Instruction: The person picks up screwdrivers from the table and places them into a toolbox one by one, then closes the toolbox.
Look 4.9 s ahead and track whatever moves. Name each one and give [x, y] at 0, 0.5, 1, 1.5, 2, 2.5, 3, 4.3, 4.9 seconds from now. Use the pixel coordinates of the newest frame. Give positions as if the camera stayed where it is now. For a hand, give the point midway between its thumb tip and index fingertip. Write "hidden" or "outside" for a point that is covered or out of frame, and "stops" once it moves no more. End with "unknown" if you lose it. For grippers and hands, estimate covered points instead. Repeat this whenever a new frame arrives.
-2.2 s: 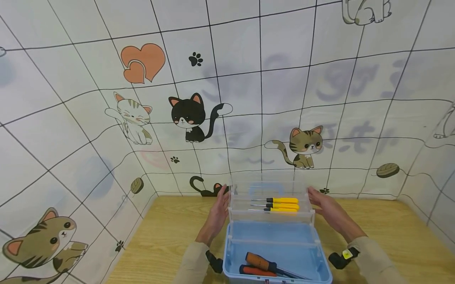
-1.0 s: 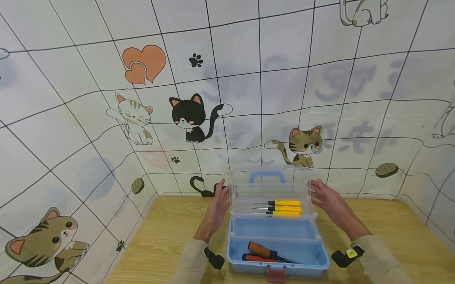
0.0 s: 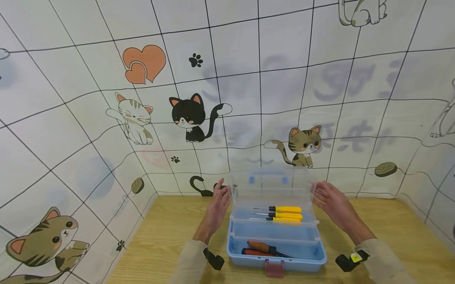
left hand: [224, 185] [226, 188] [227, 191] [229, 200] [230, 212] [229, 219] [233, 219] [270, 214] unknown
right hand: [321, 183] [322, 191] [319, 200] [321, 211] [322, 221] [324, 226] [323, 228] [270, 268] [270, 273]

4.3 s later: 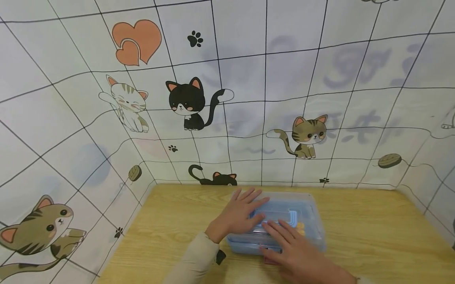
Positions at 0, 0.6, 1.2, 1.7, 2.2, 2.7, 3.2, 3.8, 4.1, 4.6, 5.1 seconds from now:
right hand: [269, 261] [269, 264] [268, 271] [264, 262] [268, 257] [273, 252] [274, 249] [273, 252] [271, 252] [267, 249] [266, 248]

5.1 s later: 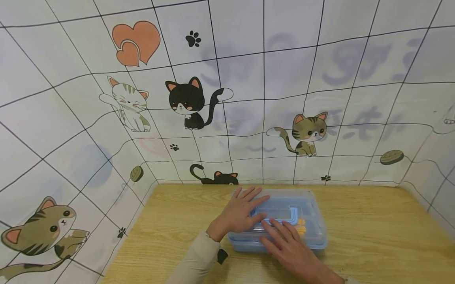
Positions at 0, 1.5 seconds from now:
right hand: [267, 246] [300, 215]

